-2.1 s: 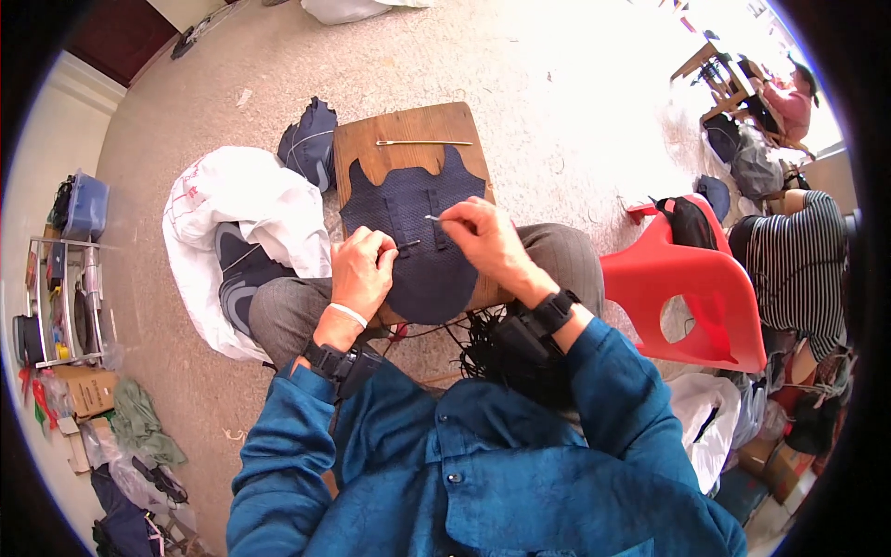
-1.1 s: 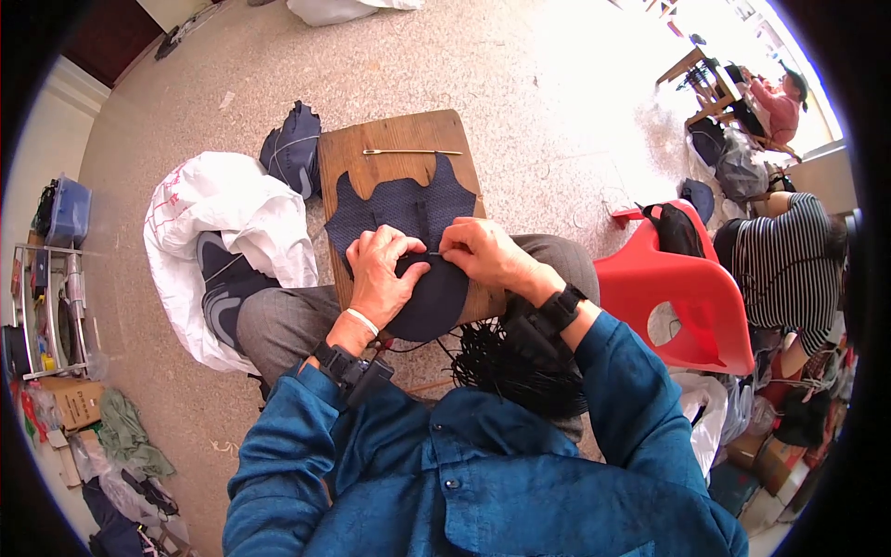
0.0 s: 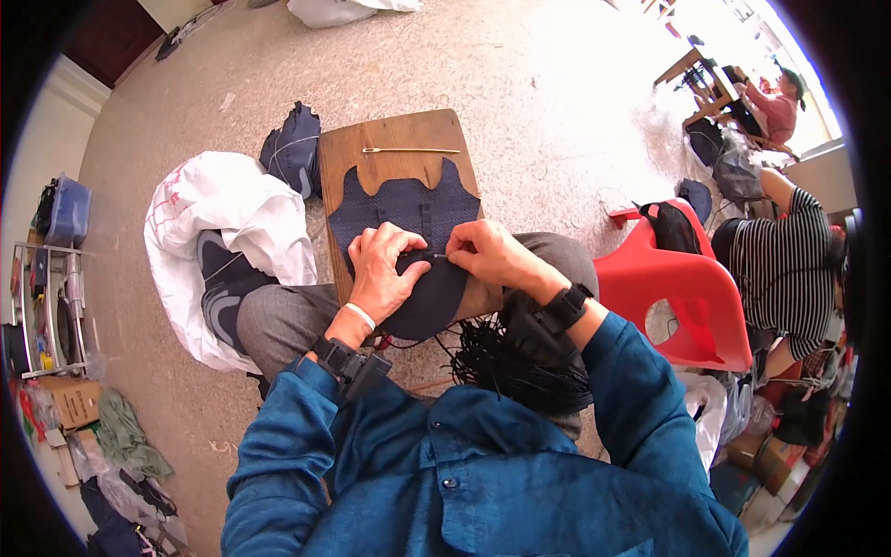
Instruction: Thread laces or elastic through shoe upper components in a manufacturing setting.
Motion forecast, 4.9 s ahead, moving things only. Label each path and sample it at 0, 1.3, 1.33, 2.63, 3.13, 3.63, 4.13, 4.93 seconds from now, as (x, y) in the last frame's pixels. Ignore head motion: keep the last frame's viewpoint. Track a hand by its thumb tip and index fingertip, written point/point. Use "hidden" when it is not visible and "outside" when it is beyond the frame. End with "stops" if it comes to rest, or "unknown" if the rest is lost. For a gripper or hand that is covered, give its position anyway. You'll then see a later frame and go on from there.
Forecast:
navy shoe upper: (408, 240) (412, 241) (412, 241) (411, 250) (412, 246) (407, 251) (411, 264) (402, 255)
single dark shoelace: (434, 256) (433, 257) (433, 257) (426, 254) (437, 253) (406, 250) (418, 270) (389, 260)
left hand: (424, 269)/(421, 249) (423, 268)/(421, 248) (423, 268)/(421, 248) (407, 255)/(403, 248) (419, 252)/(418, 250) (345, 238)/(343, 234) (419, 249)/(420, 237) (372, 273)/(365, 268)
right hand: (451, 257)/(451, 254) (456, 254)/(453, 251) (454, 254)/(450, 251) (449, 250)/(446, 249) (450, 251)/(444, 250) (455, 248)/(444, 248) (420, 250)/(418, 238) (415, 261)/(410, 252)

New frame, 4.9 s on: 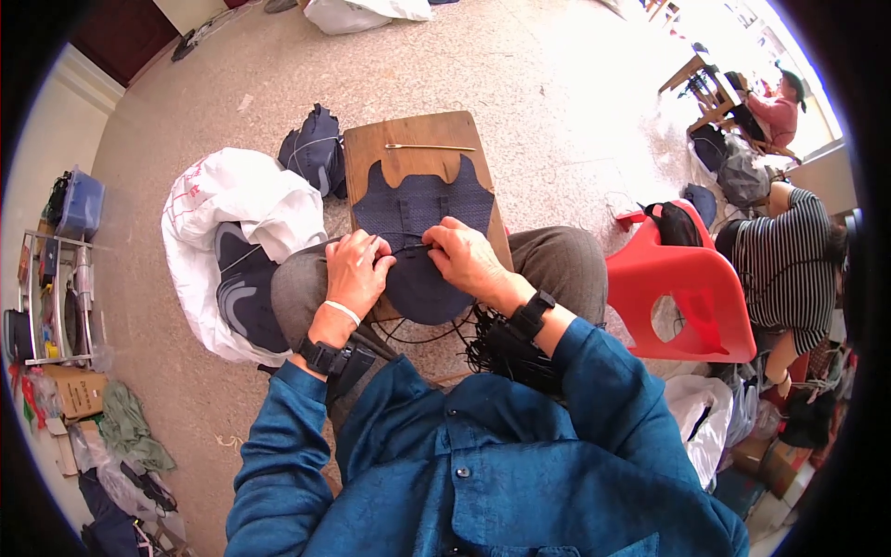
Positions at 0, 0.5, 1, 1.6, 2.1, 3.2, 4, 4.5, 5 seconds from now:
navy shoe upper: (422, 244) (423, 242) (423, 241) (426, 242) (425, 242) (436, 242) (428, 236) (443, 242) (437, 241)
single dark shoelace: (409, 248) (415, 246) (415, 245) (416, 245) (416, 241) (432, 241) (431, 245) (452, 238) (426, 241)
left hand: (392, 259)/(386, 255) (403, 249)/(401, 249) (403, 250)/(397, 250) (400, 253)/(395, 248) (402, 255)/(397, 243) (411, 310)/(422, 304) (456, 298)/(455, 293) (441, 238)/(439, 222) (405, 218)/(413, 218)
right hand: (434, 249)/(429, 240) (427, 250)/(431, 242) (428, 248)/(429, 236) (430, 249)/(434, 246) (435, 243)/(439, 241) (464, 251)/(465, 250) (452, 242)/(459, 244) (466, 229)/(467, 225) (447, 239)/(443, 228)

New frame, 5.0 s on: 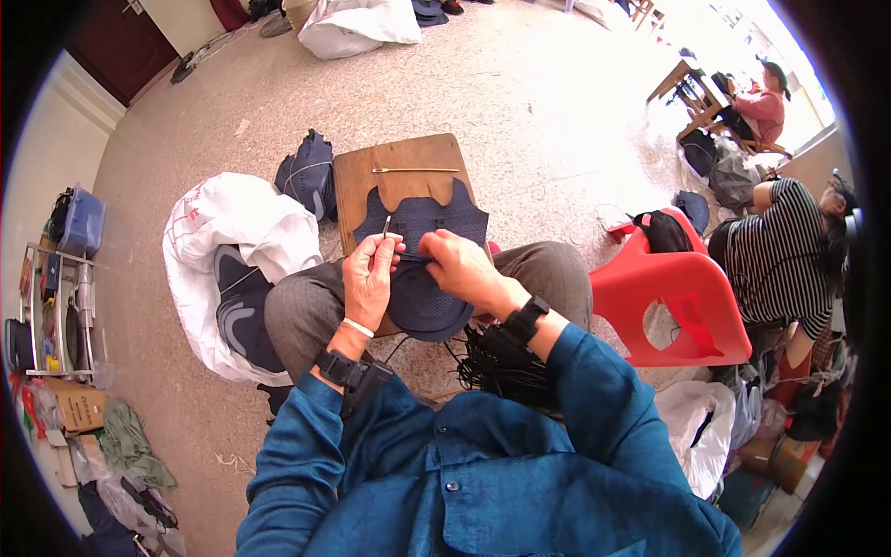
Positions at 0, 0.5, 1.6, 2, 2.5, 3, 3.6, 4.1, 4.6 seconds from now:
navy shoe upper: (423, 260) (424, 258) (429, 252) (429, 252) (429, 252) (429, 252) (426, 253) (428, 258) (444, 248)
single dark shoelace: (412, 260) (415, 260) (419, 242) (424, 241) (427, 239) (431, 233) (440, 248) (437, 237) (452, 221)
left hand: (391, 239)/(399, 239) (392, 244)/(400, 245) (413, 225)/(417, 222) (424, 225)/(429, 221) (427, 223)/(432, 219) (429, 227)/(435, 222) (442, 306)/(441, 293) (448, 315)/(443, 290) (437, 303)/(436, 280)
right hand: (433, 258)/(429, 248) (438, 257)/(439, 253) (426, 261)/(429, 260) (427, 250)/(424, 251) (427, 248)/(421, 250) (430, 236)/(420, 244) (444, 222)/(435, 236) (416, 203)/(413, 217) (443, 158)/(437, 173)

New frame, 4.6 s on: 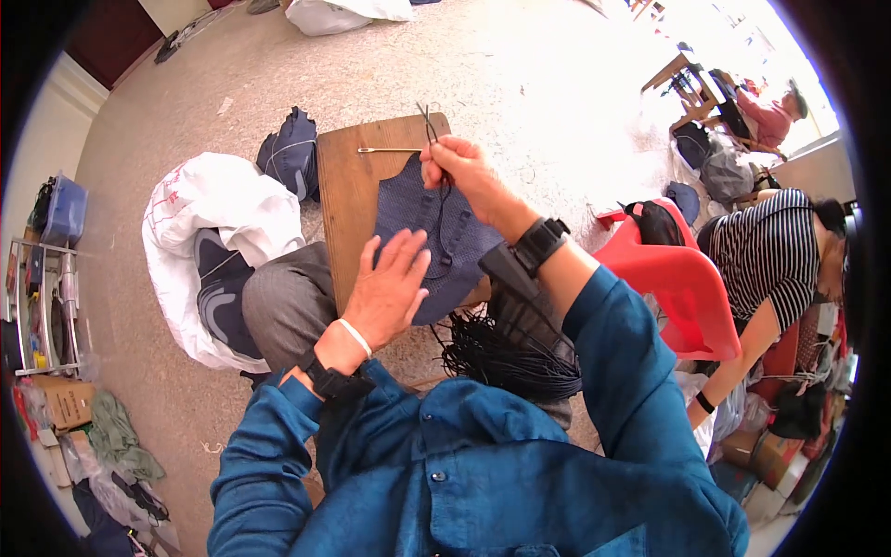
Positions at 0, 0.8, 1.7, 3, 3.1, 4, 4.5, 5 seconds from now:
navy shoe upper: (432, 234) (423, 236) (431, 217) (417, 200) (417, 203) (419, 205) stops
frayed white woven sack: hidden (573, 520) (573, 520) (510, 519) (524, 517) (636, 459) (569, 446) (571, 443)
left hand: (424, 291)/(424, 267) (389, 259)/(386, 241) (410, 211)/(410, 227) (408, 203)/(397, 220) (408, 204)/(397, 221) (405, 213)/(395, 231) (404, 224)/(393, 240) (412, 223)/(399, 239)
right hand: (434, 140)/(427, 155) (408, 169)/(411, 165) (607, 390)/(606, 394) (517, 531)/(518, 531) (550, 524)/(554, 523) (676, 462)/(676, 454) (558, 469)/(565, 466) (557, 451)/(542, 456)

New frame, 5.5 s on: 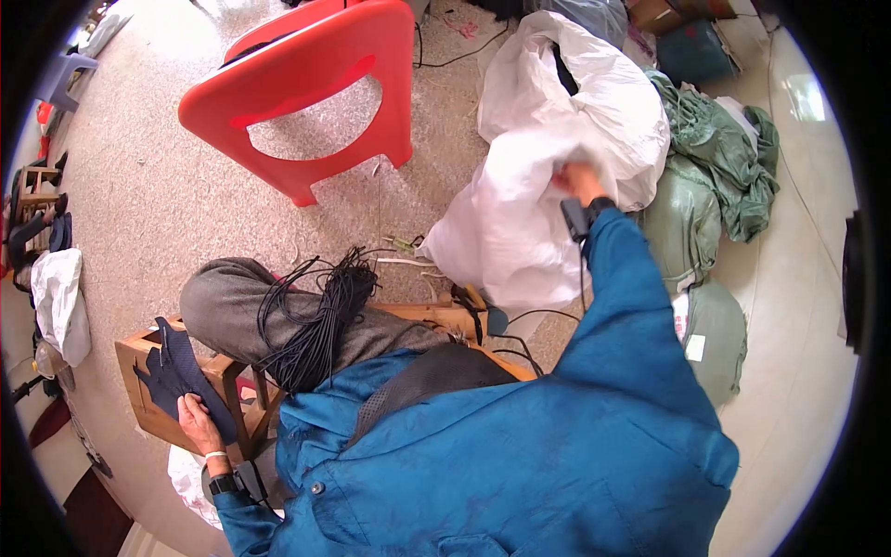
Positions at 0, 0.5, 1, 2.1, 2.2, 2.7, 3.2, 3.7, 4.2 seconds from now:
navy shoe upper: (178, 376) (182, 381) (185, 374) (180, 378) (180, 383) (179, 388) stops
frayed white woven sack: (518, 223) (526, 247) (529, 233) (550, 254) (569, 253) (498, 211) (481, 207) (487, 193) (478, 203)
large bundle of black laces: hidden hidden (580, 208) (616, 202) (640, 144) (537, 190) (537, 190) (453, 194) (451, 195)
left hand: (187, 397)/(200, 406) (184, 401)/(196, 411) (187, 394)/(198, 407) (186, 390)/(198, 401) (188, 396)/(200, 406) (191, 405)/(201, 416) stops
right hand: (558, 164)/(551, 162) (562, 241)/(565, 231) (537, 205)/(541, 195) (607, 207)/(605, 200) (635, 138)/(623, 134) (548, 208)/(554, 202) (491, 162)/(491, 159) (469, 218)/(469, 189) (468, 201)/(462, 193)

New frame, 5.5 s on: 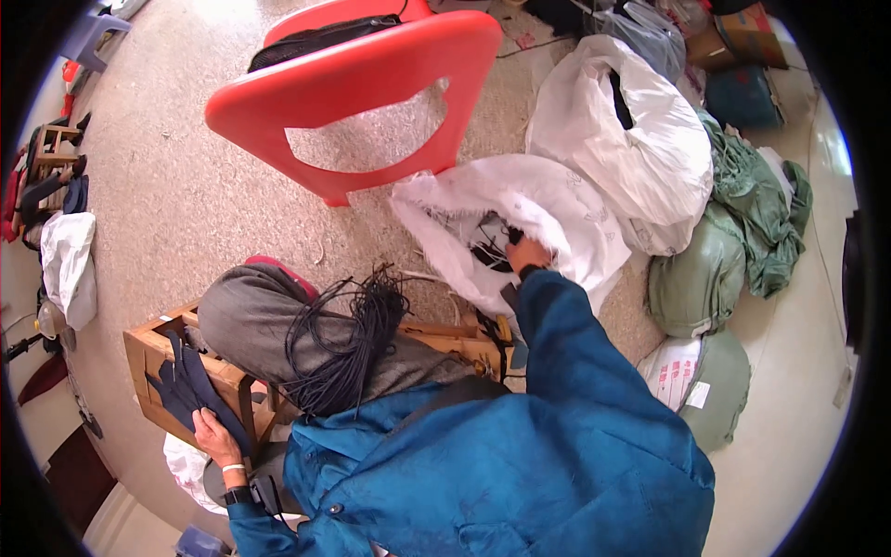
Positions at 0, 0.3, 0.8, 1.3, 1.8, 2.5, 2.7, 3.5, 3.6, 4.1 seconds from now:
navy shoe upper: (192, 393) (193, 385) (190, 385) (197, 387) (188, 430) stops
frayed white woven sack: (510, 227) (514, 227) (530, 316) (452, 395) stops
large bundle of black laces: (496, 244) (507, 242) (538, 257) (297, 427) (159, 555) hidden hidden (568, 360) (624, 349) hidden
left hand: (203, 409)/(210, 417) (205, 404)/(212, 411) (203, 400)/(210, 406) (207, 405)/(214, 407) (135, 440)/(154, 389) (41, 424)/(30, 362) unknown
right hand: (501, 246)/(522, 242) (525, 264)/(517, 249) (590, 252)/(567, 236) (503, 417)/(403, 260) (171, 482)/(113, 358) (439, 279)/(391, 248) (541, 260)/(526, 235) (801, 206)/(732, 87) (831, 285)/(815, 187) unknown

